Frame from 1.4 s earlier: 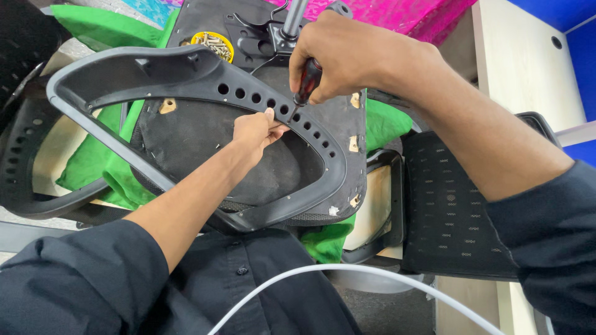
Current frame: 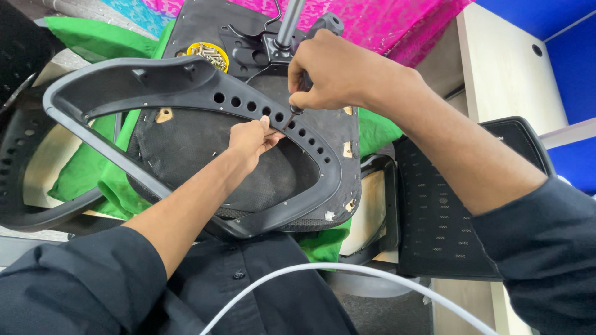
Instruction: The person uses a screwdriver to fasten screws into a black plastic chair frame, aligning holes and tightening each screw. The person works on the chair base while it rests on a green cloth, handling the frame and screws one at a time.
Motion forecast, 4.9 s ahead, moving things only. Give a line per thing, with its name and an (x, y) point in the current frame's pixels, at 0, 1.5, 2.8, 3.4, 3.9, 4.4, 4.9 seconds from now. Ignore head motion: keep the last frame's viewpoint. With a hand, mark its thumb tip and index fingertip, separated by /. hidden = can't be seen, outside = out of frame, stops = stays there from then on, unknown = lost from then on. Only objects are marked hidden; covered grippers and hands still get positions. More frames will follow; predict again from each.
red and black screwdriver: (300, 98) (294, 86) (297, 85) (292, 91) (298, 82) (295, 85) (294, 85)
right hand: (299, 101)/(302, 89) (289, 115)/(292, 91) (283, 105)/(298, 83) (302, 99)/(282, 91) (287, 101)/(287, 70) (297, 100)/(288, 82) (286, 109)/(284, 83)

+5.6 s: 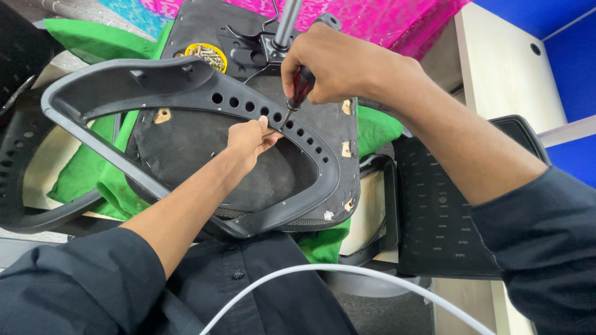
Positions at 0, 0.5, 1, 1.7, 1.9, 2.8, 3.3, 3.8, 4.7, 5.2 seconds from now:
red and black screwdriver: (300, 90) (308, 84) (333, 101) (333, 128) (334, 128) (333, 128) (333, 125) (331, 124) (331, 124) (331, 130)
left hand: (264, 119)/(273, 125) (263, 120)/(273, 127) (283, 134)/(277, 125) (282, 131)/(278, 132) (284, 130)/(278, 132) (286, 129)/(279, 133) (284, 127)/(278, 129) (284, 125)/(275, 124) (213, 140)/(207, 142) (193, 160)/(195, 158)
right hand: (313, 95)/(292, 90) (312, 99)/(307, 79) (335, 106)/(340, 95) (336, 131)/(343, 130) (335, 131)/(343, 130) (334, 130)/(342, 129) (334, 128)/(342, 128) (333, 127)/(341, 126) (332, 126)/(340, 125) (330, 139)/(343, 132)

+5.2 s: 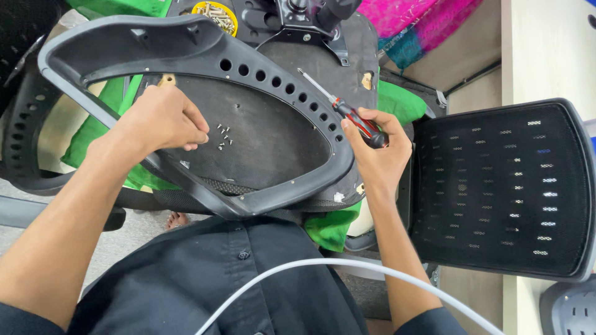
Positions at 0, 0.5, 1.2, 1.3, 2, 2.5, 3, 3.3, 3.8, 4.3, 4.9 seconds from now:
red and black screwdriver: (348, 113) (391, 116) (374, 113) (370, 113) (373, 134) (383, 135) (367, 135) (373, 136) (379, 129) (355, 135) (379, 140)
left hand: (199, 136)/(201, 134) (292, 154)/(291, 147) (322, 173)/(318, 160) (322, 174)/(319, 163) (323, 178)/(321, 169) stops
right hand: (346, 122)/(361, 115) (383, 108)/(408, 88) (351, 112)/(379, 90) (349, 113)/(373, 88) (417, 98)/(381, 118) (418, 107)/(391, 136) (403, 111)/(372, 120) (410, 111)/(376, 125) (401, 101)/(382, 135) (381, 103)/(356, 117) (404, 117)/(376, 146)

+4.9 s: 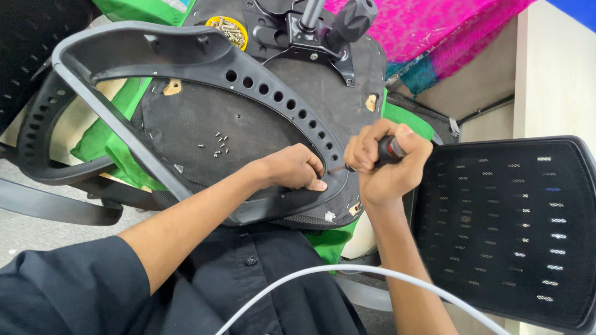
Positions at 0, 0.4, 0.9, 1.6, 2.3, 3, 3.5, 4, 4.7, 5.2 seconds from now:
red and black screwdriver: (380, 153) (371, 146) (381, 152) (387, 145) (371, 147) (358, 145) (349, 149) (374, 157) (366, 148) (375, 155)
right hand: (406, 132)/(377, 159) (410, 113)/(383, 127) (421, 124)/(390, 142) (420, 113)/(390, 149) (408, 114)/(382, 132) (369, 119)/(359, 150) (367, 115)/(352, 130) (407, 133)/(381, 149) (401, 118)/(380, 127) (418, 129)/(384, 142)

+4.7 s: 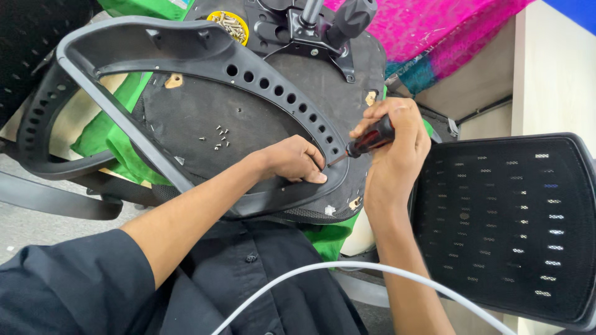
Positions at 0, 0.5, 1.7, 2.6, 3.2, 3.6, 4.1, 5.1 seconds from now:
red and black screwdriver: (368, 140) (377, 148) (376, 163) (370, 151) (377, 151) (380, 146) (365, 137) (376, 145)
right hand: (403, 110)/(382, 119) (420, 120)/(386, 134) (421, 140)/(388, 152) (408, 118)/(385, 135) (399, 131)/(375, 163) (401, 135)/(389, 162) (396, 111)/(373, 126) (387, 113)/(382, 148)

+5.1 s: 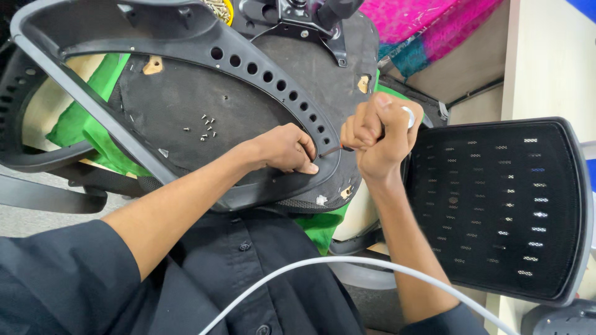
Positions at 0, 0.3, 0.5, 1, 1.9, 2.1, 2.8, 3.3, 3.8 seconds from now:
red and black screwdriver: (372, 133) (365, 124) (360, 127) (377, 127) (376, 118) (376, 116) (366, 119) (365, 132) (352, 145)
right hand: (385, 99)/(379, 136) (350, 117)/(360, 139) (352, 110)/(357, 112) (382, 88)/(376, 124) (365, 113)/(373, 132) (366, 117)/(373, 129) (331, 123)/(358, 117) (358, 139)/(361, 130) (349, 158)/(338, 142)

